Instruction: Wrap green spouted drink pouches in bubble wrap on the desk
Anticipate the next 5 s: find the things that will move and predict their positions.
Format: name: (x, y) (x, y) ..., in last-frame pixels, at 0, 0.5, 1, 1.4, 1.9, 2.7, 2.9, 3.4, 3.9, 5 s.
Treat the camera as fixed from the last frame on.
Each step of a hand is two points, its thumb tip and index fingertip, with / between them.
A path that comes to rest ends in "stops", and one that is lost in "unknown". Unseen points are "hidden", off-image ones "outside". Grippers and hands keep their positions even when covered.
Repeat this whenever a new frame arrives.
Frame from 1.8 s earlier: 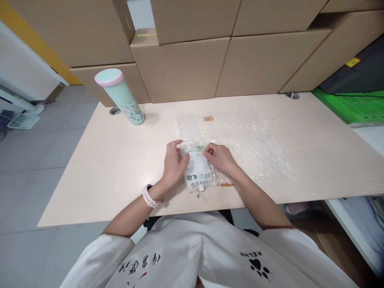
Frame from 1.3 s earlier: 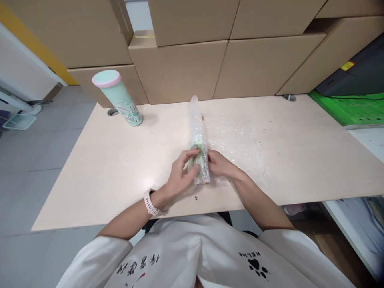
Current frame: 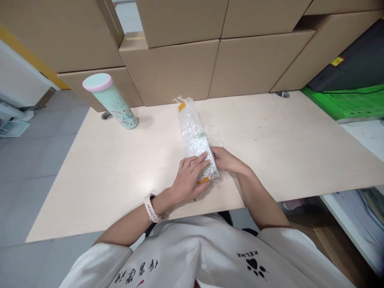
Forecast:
green spouted drink pouch: (203, 156) (204, 157) (201, 157) (201, 156) (207, 167) (201, 151) (195, 153) (192, 156) (193, 154) (201, 151)
clear bubble wrap sheet: (199, 144) (202, 146) (200, 144) (199, 143) (195, 152) (200, 158) (195, 157) (192, 156) (193, 156) (202, 152)
left hand: (209, 182)/(211, 162) (209, 181)/(214, 170) (208, 182)/(212, 174) (207, 182)/(211, 176) (174, 152)/(183, 135) (188, 167)/(194, 147) (194, 159)/(194, 149) (189, 159)/(188, 139) (187, 156)/(187, 142) (186, 154)/(189, 153)
right hand: (207, 161)/(204, 160) (220, 149)/(228, 154) (208, 155)/(207, 154) (205, 155)/(214, 152) (209, 161)/(206, 150) (204, 149)/(211, 142) (203, 146)/(212, 140) (190, 159)/(187, 141) (194, 151)/(190, 139) (211, 137)/(211, 142)

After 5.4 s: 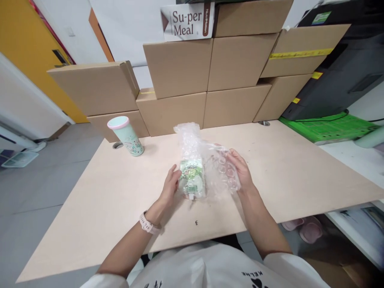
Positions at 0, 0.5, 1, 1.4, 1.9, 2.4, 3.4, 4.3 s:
green spouted drink pouch: (192, 178) (196, 176) (191, 179) (193, 182) (196, 180) (204, 178) (185, 183) (185, 183)
clear bubble wrap sheet: (203, 164) (205, 160) (206, 161) (219, 169) (224, 168) (225, 169) (223, 170) (222, 171)
left hand: (180, 170)/(180, 165) (191, 184)/(191, 173) (175, 168)/(176, 167) (180, 176)/(178, 166) (200, 201)/(194, 171) (169, 184)/(164, 174) (170, 192)/(166, 178) (170, 189)/(168, 184)
right hand: (225, 154)/(225, 158) (215, 168)/(216, 175) (203, 178)/(197, 172) (213, 182)/(213, 185) (203, 182)/(204, 183) (209, 177)/(215, 182) (192, 182)/(198, 187) (191, 188)/(189, 184)

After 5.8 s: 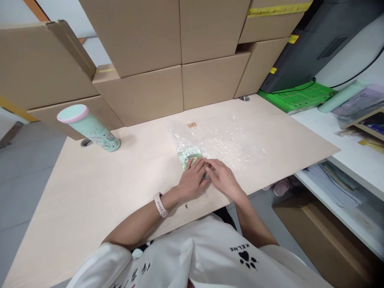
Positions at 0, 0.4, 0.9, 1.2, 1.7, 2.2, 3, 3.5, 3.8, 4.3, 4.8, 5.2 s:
green spouted drink pouch: (192, 162) (183, 171) (183, 173) (191, 165) (194, 166) (190, 168) (201, 158) (195, 173) (195, 171) (195, 170) (195, 169) (194, 177)
clear bubble wrap sheet: (216, 147) (208, 152) (197, 154) (198, 153) (200, 154) (196, 154) (196, 149) (193, 159) (192, 158) (192, 157) (191, 159) (186, 165)
left hand: (208, 177)/(211, 166) (175, 175)/(171, 162) (191, 195)/(187, 171) (201, 190)/(202, 170) (205, 188)/(207, 172) (183, 176)/(176, 162) (206, 177)/(210, 164) (204, 196)/(205, 180) (206, 193)/(204, 178) (209, 189)/(205, 175) (189, 188)/(205, 170) (170, 163)/(182, 145)
right hand: (210, 166)/(204, 161) (197, 173)/(188, 166) (188, 184)/(182, 179) (203, 178)/(199, 175) (211, 176)/(204, 173) (190, 192)/(194, 169) (213, 164)/(213, 164) (211, 179)/(211, 178) (218, 170)/(217, 167) (214, 170)/(213, 175) (207, 171)/(217, 174) (209, 180)/(217, 176)

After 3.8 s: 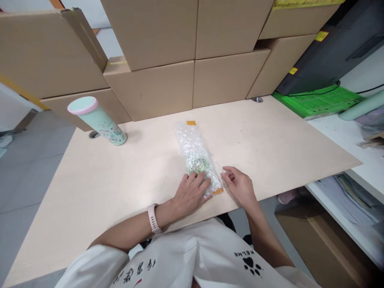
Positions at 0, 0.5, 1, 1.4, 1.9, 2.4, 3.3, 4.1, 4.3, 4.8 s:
green spouted drink pouch: (200, 172) (200, 170) (200, 170) (199, 178) (201, 163) (188, 158) (186, 158) (185, 140) (188, 151) (185, 164)
clear bubble wrap sheet: (198, 158) (198, 157) (197, 159) (192, 165) (199, 166) (189, 159) (185, 158) (185, 140) (187, 146) (187, 153)
left hand: (210, 195)/(209, 180) (213, 191)/(210, 176) (193, 188)/(211, 172) (175, 161)/(189, 144) (178, 154)/(194, 145) (190, 156)/(190, 152) (192, 161)/(185, 142) (179, 147)/(157, 127) (185, 153)/(176, 133) (164, 147)/(161, 135)
right hand: (224, 172)/(223, 169) (220, 173)/(219, 177) (213, 173)/(223, 176) (216, 183)/(223, 180) (217, 168)/(229, 173) (202, 162)/(208, 156) (188, 169)/(184, 144) (203, 154)/(195, 137) (207, 149)/(196, 135) (203, 148)/(204, 139)

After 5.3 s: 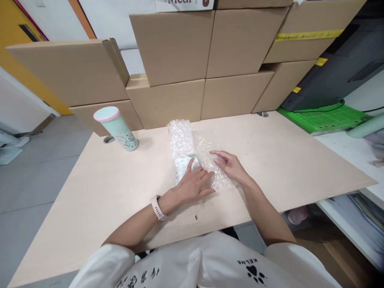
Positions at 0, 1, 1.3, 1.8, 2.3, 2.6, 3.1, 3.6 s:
green spouted drink pouch: (189, 170) (190, 171) (205, 166) (203, 167) (207, 166) (209, 162) (192, 168) (192, 170)
clear bubble wrap sheet: (196, 158) (215, 157) (229, 156) (221, 157) (220, 159) (221, 159) (226, 159) (226, 159)
left hand: (215, 192)/(214, 177) (178, 163)/(178, 166) (185, 155)/(187, 161) (173, 160)/(175, 153) (172, 164)/(174, 158) (174, 166)/(176, 159) (175, 160)/(171, 150) (177, 167)/(173, 152)
right hand: (215, 159)/(210, 152) (204, 169)/(199, 170) (195, 180)/(186, 170) (202, 177)/(201, 158) (205, 164)/(212, 149) (207, 160)/(211, 153) (191, 165)/(194, 160) (190, 166)/(194, 160)

